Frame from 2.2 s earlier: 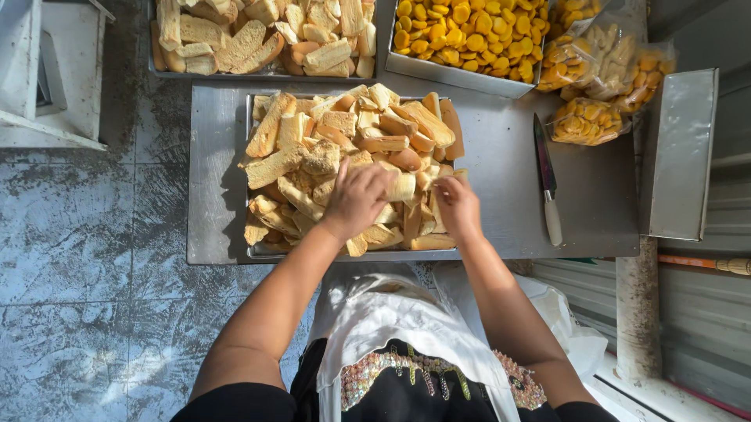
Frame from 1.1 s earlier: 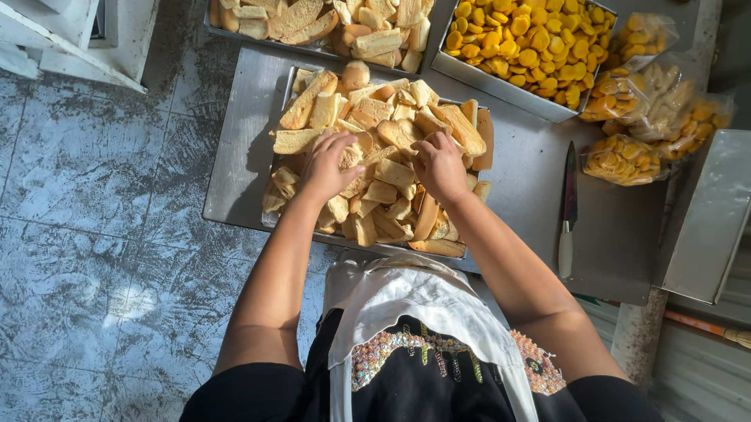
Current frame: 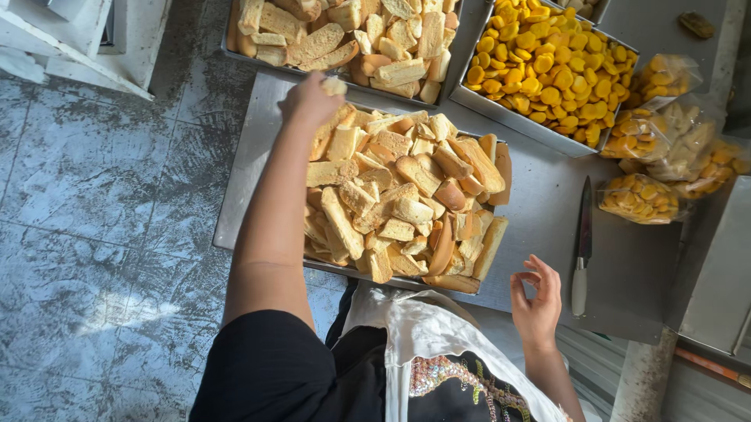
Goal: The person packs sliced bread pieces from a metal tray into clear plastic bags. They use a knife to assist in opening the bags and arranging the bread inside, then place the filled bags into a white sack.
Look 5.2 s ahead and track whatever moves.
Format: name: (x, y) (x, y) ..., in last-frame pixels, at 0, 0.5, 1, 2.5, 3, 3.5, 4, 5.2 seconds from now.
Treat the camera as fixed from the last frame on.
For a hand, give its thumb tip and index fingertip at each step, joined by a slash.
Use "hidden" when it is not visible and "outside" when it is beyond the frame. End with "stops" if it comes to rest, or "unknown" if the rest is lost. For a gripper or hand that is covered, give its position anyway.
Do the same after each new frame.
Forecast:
iridescent knife with white handle: (583, 246) (583, 246) (583, 246) (515, 117) (565, 118) (565, 118) (508, 140) (522, 135)
clear plastic bag of bread pieces: (678, 135) (678, 135) (678, 135) (678, 135) (605, 7) (585, 72) (577, 93) (630, 64)
small pale bread piece: (333, 86) (289, 112) hidden hidden hidden hidden hidden hidden
left hand: (342, 107)/(328, 86) (292, 123)/(285, 106) (316, 222)/(314, 198) (328, 138)/(308, 100) (377, 155)/(374, 128) (482, 177)/(490, 133) (444, 161)/(449, 149) (483, 159)/(471, 159)
right hand: (512, 277)/(531, 258) (469, 266)/(478, 244) (423, 259)/(422, 241) (493, 152)/(496, 145) (565, 71)/(570, 72) (539, 116)/(534, 120) (478, 197)/(500, 185) (498, 205)/(514, 195)

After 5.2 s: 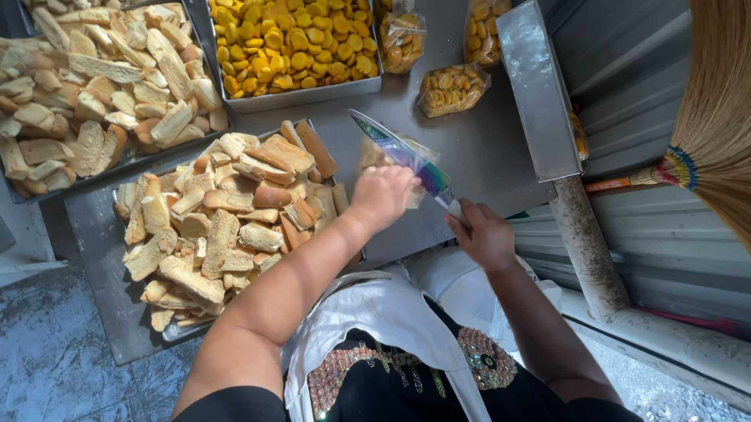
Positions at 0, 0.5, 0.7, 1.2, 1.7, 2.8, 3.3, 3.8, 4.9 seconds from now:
iridescent knife with white handle: (420, 170) (458, 177) (437, 180) (412, 201) (290, 160) stops
clear plastic bag of bread pieces: (397, 164) (405, 175) (404, 195) (241, 290) outside outside (76, 253) (211, 135) (219, 114)
left hand: (416, 181)/(406, 183) (415, 174)/(404, 177) (422, 183)/(415, 181) (269, 257)/(261, 252) outside outside/(11, 396) (95, 175)/(117, 186) (174, 61)/(207, 68) (254, 172)/(204, 105)
right hand: (449, 220)/(462, 205) (490, 215)/(500, 197) (483, 217)/(494, 201) (447, 229)/(459, 213) (194, 406)/(173, 386) outside/(7, 418) (192, 261)/(184, 264) (318, 130)/(312, 134) (281, 140)/(249, 141)

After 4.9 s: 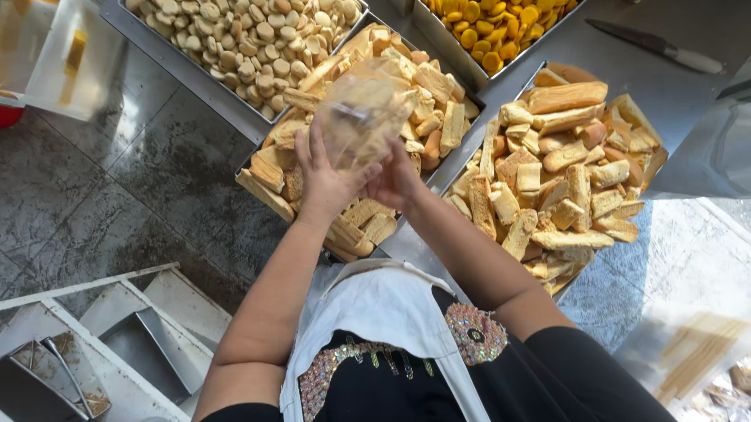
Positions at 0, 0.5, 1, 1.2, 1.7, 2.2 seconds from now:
clear plastic bag of bread pieces: (358, 115) (382, 121) (352, 123) (345, 121) (350, 114) (355, 113)
small toasted bread piece: hidden hidden (429, 100) (442, 103) (434, 174) (426, 180)
left hand: (380, 175)/(312, 118) (371, 167)/(334, 125) (339, 164)/(311, 139) (333, 164)/(303, 137) (335, 156)/(304, 128) (337, 155)/(309, 134)
right hand: (390, 138)/(348, 150) (432, 131)/(434, 107) (414, 118)/(416, 96) (427, 112)/(436, 91) (423, 184)/(431, 160) (420, 192)/(417, 172)

